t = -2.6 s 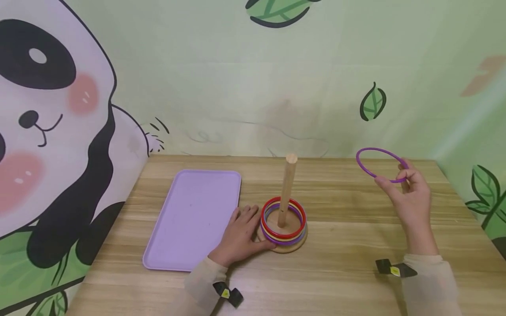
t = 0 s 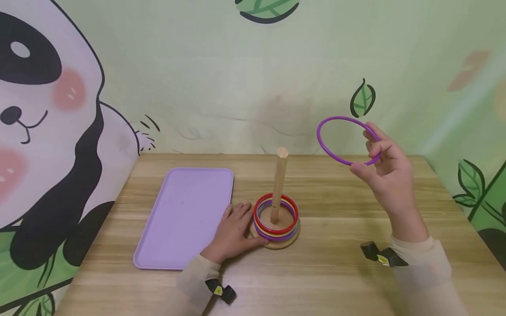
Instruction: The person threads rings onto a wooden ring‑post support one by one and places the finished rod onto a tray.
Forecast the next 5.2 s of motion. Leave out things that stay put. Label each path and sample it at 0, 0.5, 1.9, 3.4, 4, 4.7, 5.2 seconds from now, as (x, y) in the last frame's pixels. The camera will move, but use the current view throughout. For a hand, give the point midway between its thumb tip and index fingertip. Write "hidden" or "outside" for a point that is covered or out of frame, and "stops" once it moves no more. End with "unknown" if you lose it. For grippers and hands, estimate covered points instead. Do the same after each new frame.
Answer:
purple plastic ring: (349, 140) (322, 139) (293, 149) (279, 169) (277, 176) (277, 184) (275, 190)
right hand: (348, 160) (327, 159) (300, 165) (284, 184) (281, 192) (279, 199) (279, 202)

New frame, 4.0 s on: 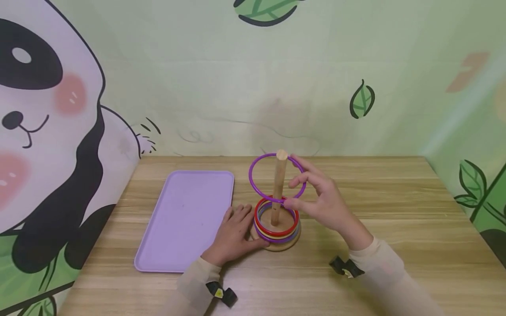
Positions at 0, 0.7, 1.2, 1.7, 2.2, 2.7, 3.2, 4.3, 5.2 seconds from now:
purple plastic ring: (277, 178) (277, 186) (276, 191) (276, 195) (276, 199) (278, 201) (277, 206) (278, 212) (277, 212)
right hand: (282, 193) (280, 201) (279, 204) (279, 207) (278, 211) (279, 211) (277, 213) (276, 213) (268, 194)

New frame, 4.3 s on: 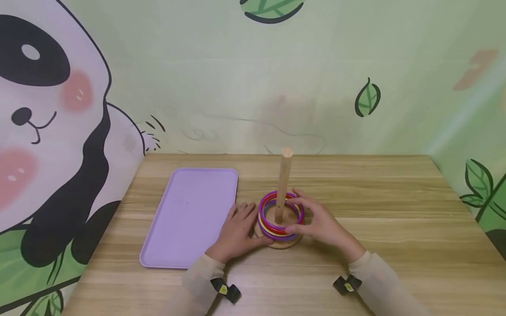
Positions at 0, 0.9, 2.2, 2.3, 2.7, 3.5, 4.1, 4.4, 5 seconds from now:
purple plastic ring: (281, 210) (281, 210) (280, 210) (281, 210) (280, 210) (282, 205) (285, 200) (286, 199) (288, 195)
wooden ring post with stacked rings: (281, 205) (281, 205) (280, 205) (281, 205) (280, 204) (282, 200) (286, 195) (287, 193) (289, 189)
lavender plastic tray: (191, 216) (191, 216) (191, 217) (192, 217) (192, 217) (193, 217) (207, 218) (218, 219) (233, 220)
left hand: (262, 217) (244, 201) (162, 208) (162, 207) (162, 207) (165, 208) (178, 209) (187, 212) (200, 212)
right hand: (280, 211) (272, 192) (272, 193) (273, 193) (273, 192) (274, 188) (278, 181) (279, 180) (280, 176)

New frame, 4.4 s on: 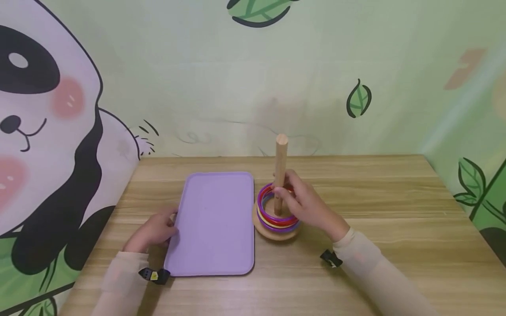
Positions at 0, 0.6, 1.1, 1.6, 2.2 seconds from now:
lavender plastic tray: (213, 222) (228, 223) (240, 223) (262, 224) (283, 226)
left hand: (182, 215) (195, 215) (206, 216) (225, 217) (244, 218)

